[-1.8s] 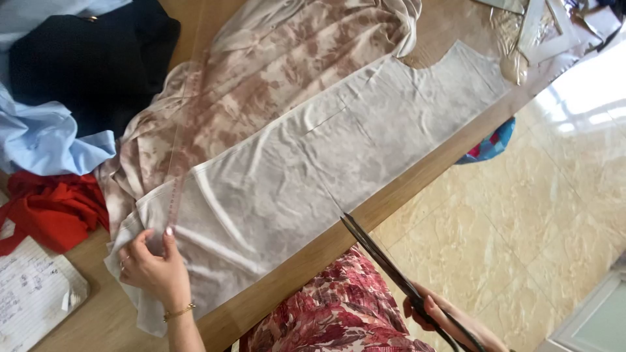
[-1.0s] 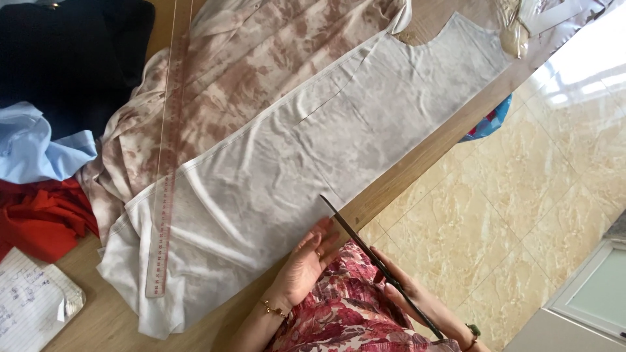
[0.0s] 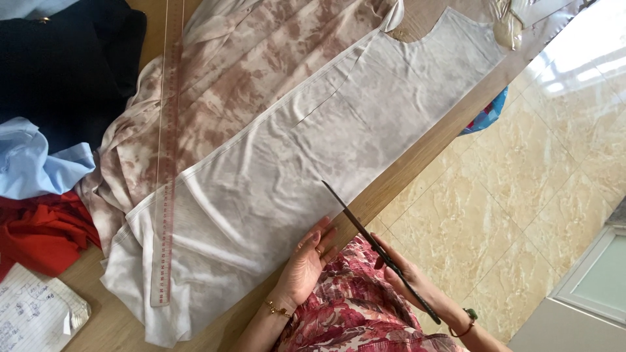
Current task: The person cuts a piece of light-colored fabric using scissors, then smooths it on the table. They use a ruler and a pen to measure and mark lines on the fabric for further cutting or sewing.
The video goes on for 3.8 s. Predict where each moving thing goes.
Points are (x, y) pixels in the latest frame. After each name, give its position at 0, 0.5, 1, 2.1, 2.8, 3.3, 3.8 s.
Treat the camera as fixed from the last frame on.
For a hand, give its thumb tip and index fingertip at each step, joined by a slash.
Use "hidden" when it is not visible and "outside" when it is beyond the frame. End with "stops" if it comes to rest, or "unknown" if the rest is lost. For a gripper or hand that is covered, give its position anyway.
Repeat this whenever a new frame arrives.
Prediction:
black tailor's scissors: (385, 256) (384, 247) (384, 244) (359, 212) (352, 204) (347, 200) (383, 175)
left hand: (316, 239)/(329, 222) (318, 238)/(329, 219) (319, 236)/(330, 218) (320, 235)/(332, 219) (317, 233)/(332, 217) (316, 232)/(331, 218) (239, 209)/(205, 196)
right hand: (383, 268)/(373, 235) (382, 259)/(372, 225) (382, 254)/(374, 222) (356, 221)/(352, 195) (345, 209)/(342, 185) (341, 206)/(339, 181) (385, 189)/(374, 165)

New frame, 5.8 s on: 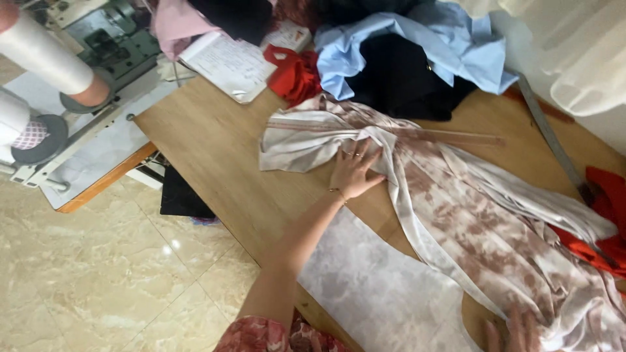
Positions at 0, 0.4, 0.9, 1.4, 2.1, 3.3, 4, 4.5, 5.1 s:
tie-dye fabric bodice piece: (391, 293) (391, 293) (391, 293) (412, 328) (395, 299) (378, 296) (381, 293) (379, 289) (377, 288)
large tie-dye fabric: (455, 200) (434, 188) (438, 182) stops
left hand: (385, 179)/(382, 147) (389, 177)/(387, 148) (386, 174)/(383, 146) (382, 285)/(381, 246) (434, 329)/(445, 288) (444, 329)/(440, 313) (445, 322)/(450, 313) stops

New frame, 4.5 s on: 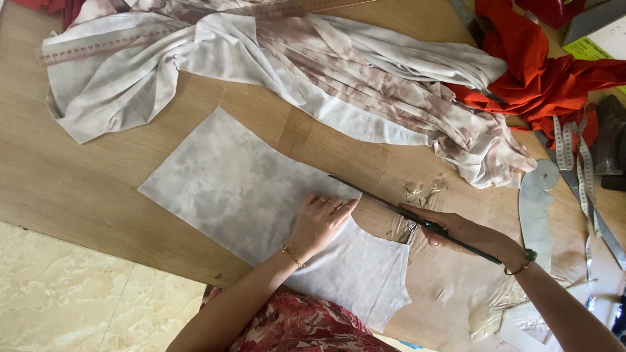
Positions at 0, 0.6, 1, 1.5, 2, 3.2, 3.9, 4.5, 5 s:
black tailor's scissors: (426, 224) (428, 223) (429, 223) (433, 221) (409, 212) (396, 209) (393, 209) (398, 217) (473, 259)
thin fabric trimming: hidden hidden hidden hidden hidden hidden hidden (330, 170) (317, 164)
left hand: (349, 215)/(354, 203) (348, 211)/(354, 202) (348, 212)/(354, 203) (347, 212)/(354, 200) (351, 212)/(356, 205) (353, 212)/(359, 206) (352, 214)/(357, 206) (353, 214)/(357, 205) (319, 168)/(318, 155)
right hand: (429, 238)/(401, 205) (424, 229)/(404, 202) (422, 243)/(404, 203) (426, 241)/(410, 203) (408, 226)/(391, 198) (394, 225)/(377, 192) (389, 224)/(375, 192) (392, 234)/(385, 199) (451, 276)/(485, 253)

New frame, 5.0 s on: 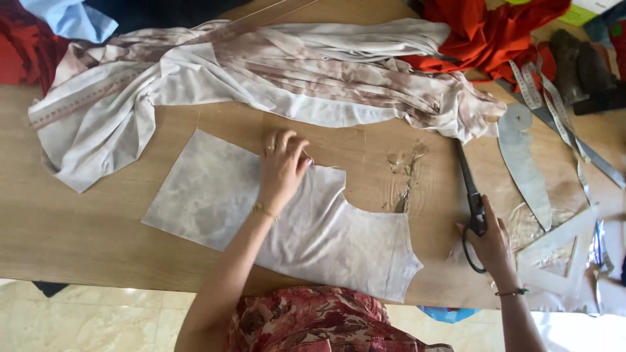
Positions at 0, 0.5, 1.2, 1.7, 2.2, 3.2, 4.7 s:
tie-dye fabric bodice piece: (289, 217) (288, 217) (299, 218) (294, 217) (287, 228) (305, 139) (304, 136)
thin fabric trimming: (307, 154) (190, 115) (170, 126) stops
left hand: (310, 157)/(306, 145) (189, 135)/(178, 128) (207, 154)/(192, 158) (212, 181)/(204, 180) (209, 239)/(214, 224) (188, 203)/(192, 193) (210, 195)/(208, 187)
right hand: (460, 227)/(485, 197) (453, 235)/(477, 206) (315, 259)/(322, 238) (229, 248)/(242, 216) (319, 262)/(316, 253) (381, 236)/(384, 226) (368, 233)/(377, 222)

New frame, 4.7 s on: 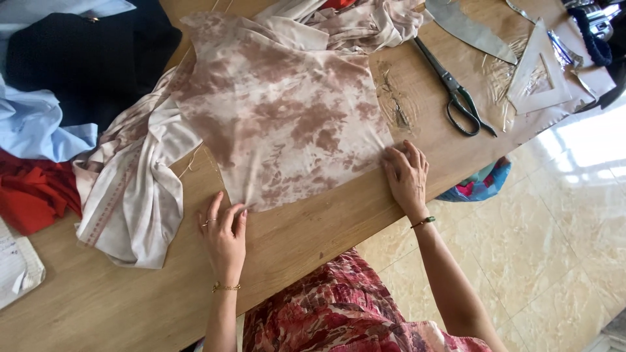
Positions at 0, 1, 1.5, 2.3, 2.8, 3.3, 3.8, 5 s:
tie-dye fabric bodice piece: (289, 117) (289, 172) (304, 205) (304, 195) (301, 196) (262, 220) outside outside
large tie-dye fabric: (152, 147) (152, 147) (152, 147) (152, 147) (152, 147) (152, 147) (152, 147) (204, 84)
left hand: (246, 213)/(241, 208) (277, 207)/(249, 185) (294, 253)/(266, 228) (289, 201)/(257, 177) (312, 251)/(269, 214) (278, 228)/(261, 209) (31, 312)/outside (126, 199)/(98, 197)
right hand: (390, 162)/(393, 149) (339, 182)/(335, 158) (367, 236)/(360, 216) (365, 190)/(364, 163) (358, 219)/(356, 190) (280, 227)/(273, 217) (371, 178)/(374, 158) (293, 115)/(284, 89)

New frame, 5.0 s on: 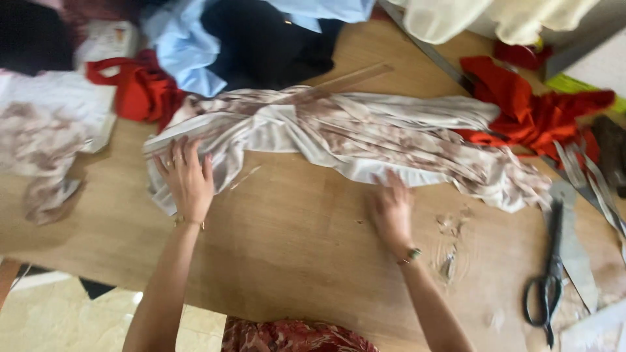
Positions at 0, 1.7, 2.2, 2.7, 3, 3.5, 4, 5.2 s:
large tie-dye fabric: (337, 132) (353, 170) (360, 173) (355, 91) (336, 174) (340, 176) (326, 190) (322, 188)
left hand: (215, 157)/(202, 142) (317, 252)/(312, 247) (217, 187)/(218, 173) (175, 90)/(180, 83) (186, 184)/(200, 176) (211, 231)/(195, 202) (197, 210)/(196, 201) (213, 197)/(209, 173)
right hand: (373, 195)/(383, 173) (443, 241)/(445, 230) (614, 280)/(594, 271) outside (474, 297)/(468, 286) (432, 289)/(435, 283) (437, 249)/(436, 243) (418, 257)/(430, 241)

